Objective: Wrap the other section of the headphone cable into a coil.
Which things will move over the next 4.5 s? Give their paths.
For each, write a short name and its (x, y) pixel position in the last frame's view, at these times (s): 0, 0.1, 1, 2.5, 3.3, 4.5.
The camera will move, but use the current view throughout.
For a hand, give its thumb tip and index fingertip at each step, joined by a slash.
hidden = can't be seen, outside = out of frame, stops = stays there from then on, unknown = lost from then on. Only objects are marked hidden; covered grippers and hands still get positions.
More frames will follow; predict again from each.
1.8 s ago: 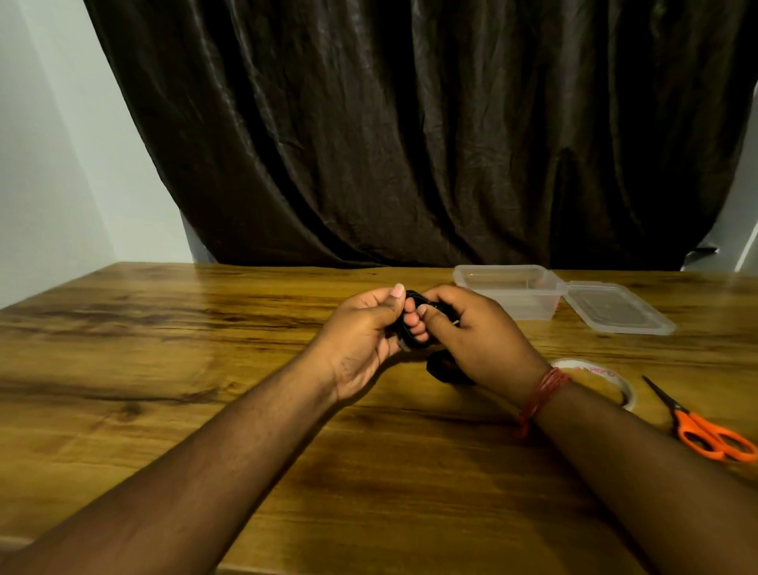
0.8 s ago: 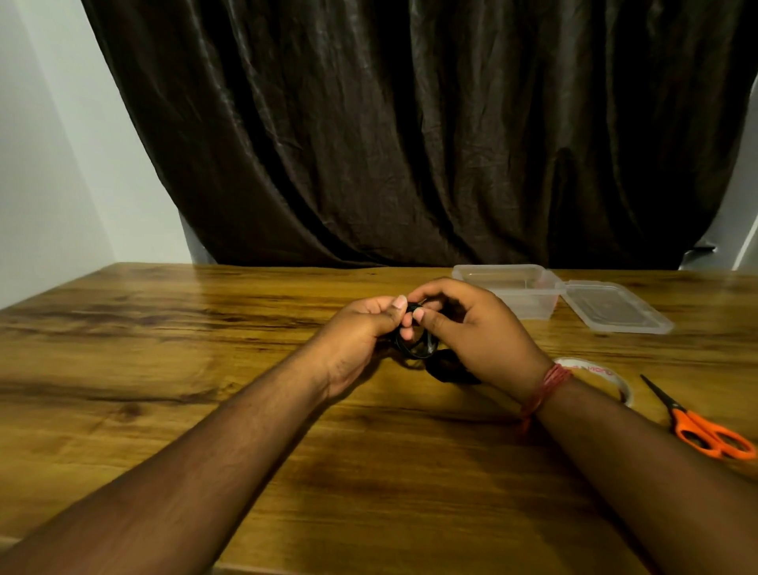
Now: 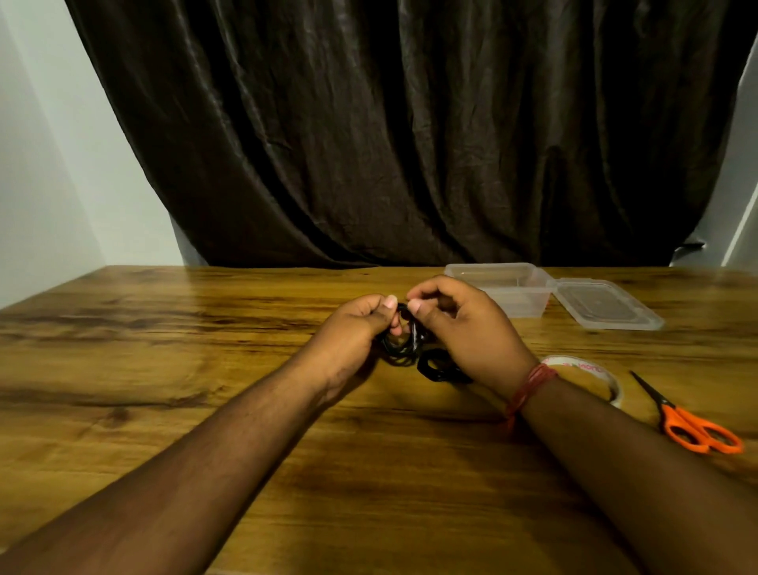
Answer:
black coiled headphone cable with silver plug: (400, 333) (399, 333) (406, 338) (407, 341) (404, 357) (412, 330)
left hand: (395, 299)/(406, 323) (394, 299)/(401, 325) (401, 304)/(411, 326) (405, 315)/(411, 331) (414, 317)/(419, 343) (393, 302)/(405, 301)
right hand: (411, 302)/(407, 299) (425, 286)/(414, 288) (407, 312)/(408, 309) (411, 345)/(407, 329) (413, 330)/(411, 323) (424, 309)/(428, 306)

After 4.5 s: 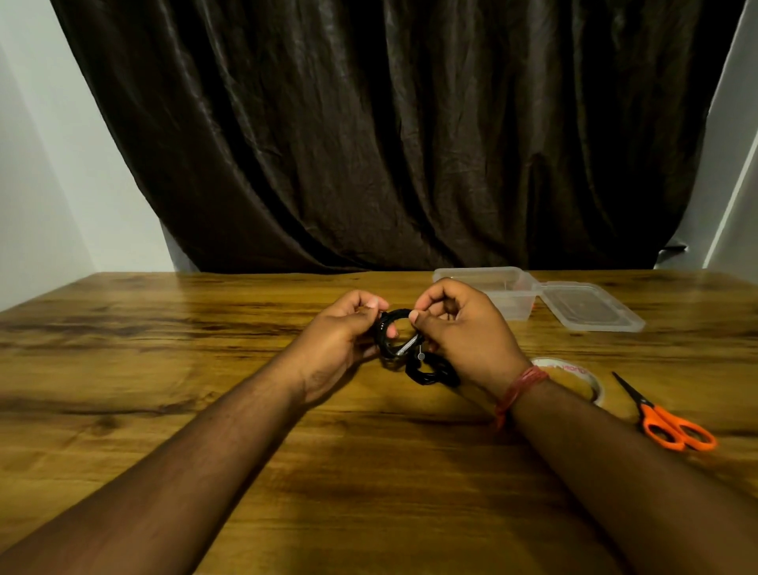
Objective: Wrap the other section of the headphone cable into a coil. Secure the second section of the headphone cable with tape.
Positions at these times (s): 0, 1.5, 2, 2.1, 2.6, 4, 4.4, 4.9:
black coiled headphone cable with silver plug: (399, 334) (388, 338) (376, 322) (373, 320) (370, 304) (358, 314) stops
roll of clear tape: (563, 384) (563, 384) (560, 392) (558, 392) (416, 326) (409, 318) (408, 316) (423, 310)
left hand: (380, 306)/(391, 305) (380, 320)/(401, 328) (359, 290)/(385, 313) (359, 291)/(382, 312) (398, 330)/(386, 307) (368, 304)/(368, 316) (365, 308)/(360, 319) (356, 292)/(368, 311)
right hand: (411, 313)/(414, 310) (403, 319)/(405, 316) (513, 378)/(537, 374) (529, 416)/(554, 406) (415, 336)/(411, 336) (430, 320)/(422, 323) (430, 313)/(421, 314) (433, 287)/(429, 304)

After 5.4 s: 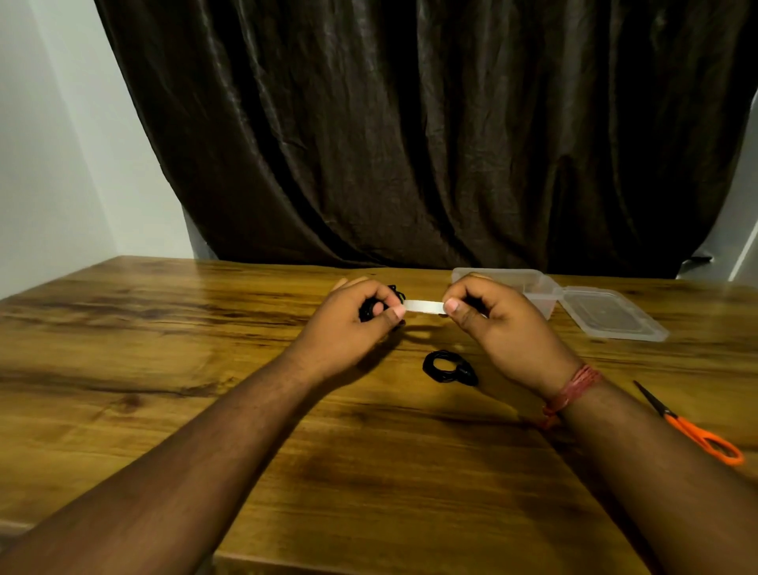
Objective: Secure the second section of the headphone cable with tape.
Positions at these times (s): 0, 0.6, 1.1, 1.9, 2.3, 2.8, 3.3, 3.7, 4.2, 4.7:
black coiled headphone cable with silver plug: (381, 306) (390, 311) (388, 309) (384, 322) (376, 319) (385, 323) (387, 326) (384, 323) (367, 316) (369, 310)
roll of clear tape: (431, 308) (431, 310) (431, 310) (434, 312) (431, 314) (431, 314) (434, 313) (433, 311) (416, 318) (420, 323)
left hand: (401, 307)/(403, 309) (397, 313)/(395, 310) (397, 314)/(384, 306) (392, 312)/(394, 317) (405, 315)/(405, 317) (399, 316)/(387, 315) (394, 323)/(392, 319) (393, 317)/(392, 314) (365, 305)/(370, 303) (370, 309)/(373, 305)
right hand: (445, 302)/(442, 312) (447, 302)/(445, 313) (446, 303)/(444, 312) (452, 305)/(448, 312) (446, 307)/(442, 313) (447, 308)/(443, 314) (451, 307)/(446, 311) (451, 307)/(445, 312) (442, 318)/(436, 326) (443, 324)/(438, 332)

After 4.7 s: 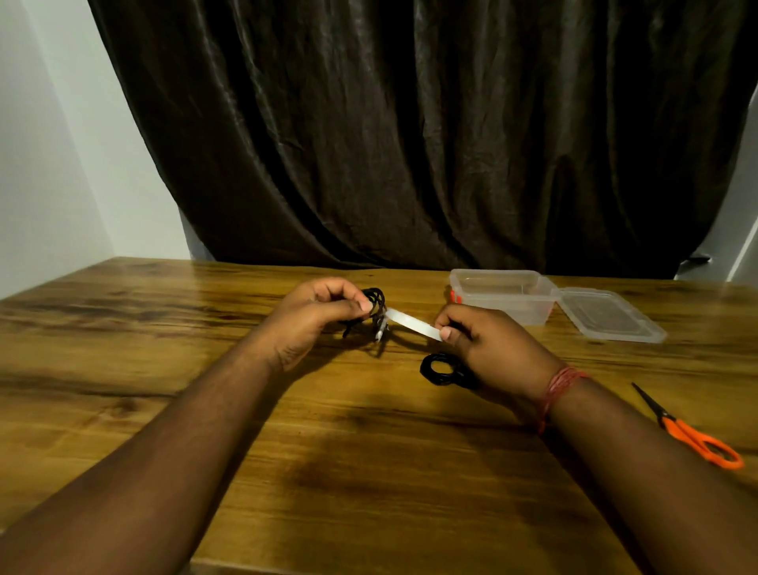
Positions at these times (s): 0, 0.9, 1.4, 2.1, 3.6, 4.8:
black coiled headphone cable with silver plug: (366, 313) (373, 316) (372, 311) (358, 310) (366, 320) (371, 330)
roll of clear tape: (417, 326) (415, 332) (416, 328) (412, 327) (420, 338) (421, 344)
orange-handled scissors: (682, 430) (682, 430) (682, 430) (682, 430) (682, 430) (567, 362)
right hand: (441, 327)/(435, 335) (432, 333)/(428, 340) (435, 334)/(429, 342) (434, 332)/(429, 341) (603, 325)/(609, 329) (576, 390)/(586, 400)

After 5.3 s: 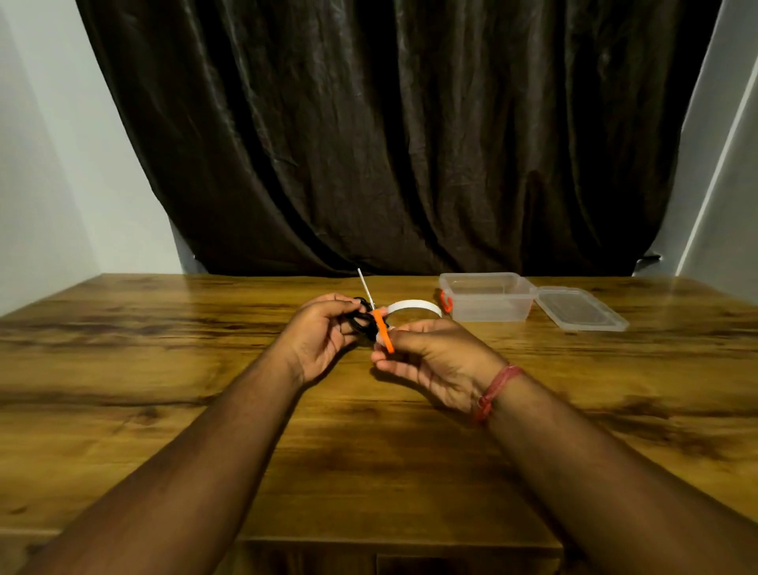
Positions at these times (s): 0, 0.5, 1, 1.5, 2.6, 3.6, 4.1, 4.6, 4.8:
roll of clear tape: (413, 315) (402, 311) (405, 311) (412, 306) (402, 356) stops
orange-handled scissors: (379, 320) (391, 325) (386, 328) (387, 328) (383, 335) hidden hidden (630, 382) (630, 382)
right hand: (377, 334)/(374, 339) (379, 352)/(373, 359) (390, 318)/(373, 372) (388, 325)/(374, 371) (381, 345)/(373, 375) unknown

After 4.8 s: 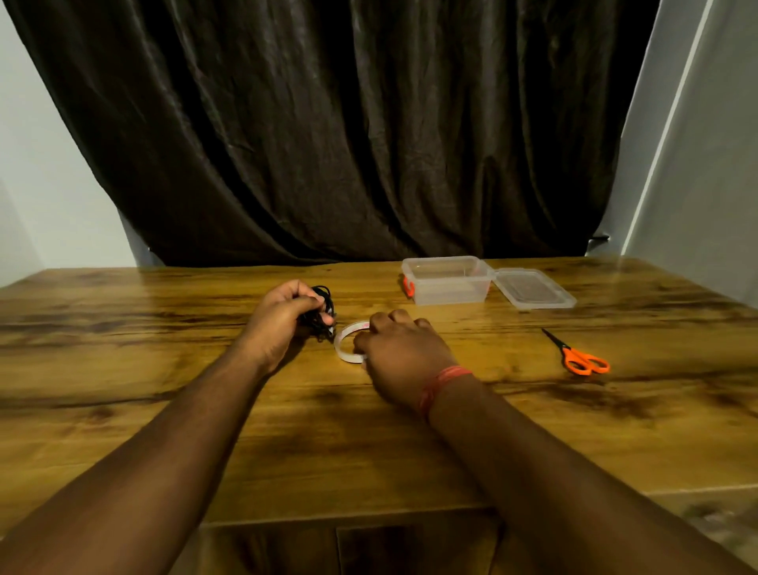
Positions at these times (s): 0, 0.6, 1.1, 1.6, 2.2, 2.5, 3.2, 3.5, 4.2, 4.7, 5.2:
black coiled headphone cable with silver plug: (319, 312) (322, 309) (334, 321) (352, 323) (351, 325) (349, 318) (348, 316) (359, 329) (364, 327) (364, 318) (364, 317)
roll of clear tape: (361, 341) (498, 330) (507, 337) stops
left hand: (318, 301)/(319, 302) (319, 301)/(318, 300) (333, 312)/(334, 310) (354, 316)/(356, 315) (360, 318)/(358, 316) (357, 311)/(357, 308) (355, 308)/(355, 306) (358, 310)/(372, 312) (361, 308)/(362, 297) (357, 298)/(360, 294) (357, 298)/(361, 293)
right hand: (369, 354)/(357, 338) (503, 352)/(495, 339) (365, 293)/(360, 290) (361, 316)/(362, 309) (362, 325)/(357, 314) (360, 320)/(357, 313) (378, 301)/(375, 300) (373, 295)/(371, 296) (375, 291)/(372, 292) (380, 294)/(372, 291) (376, 288)/(374, 290)

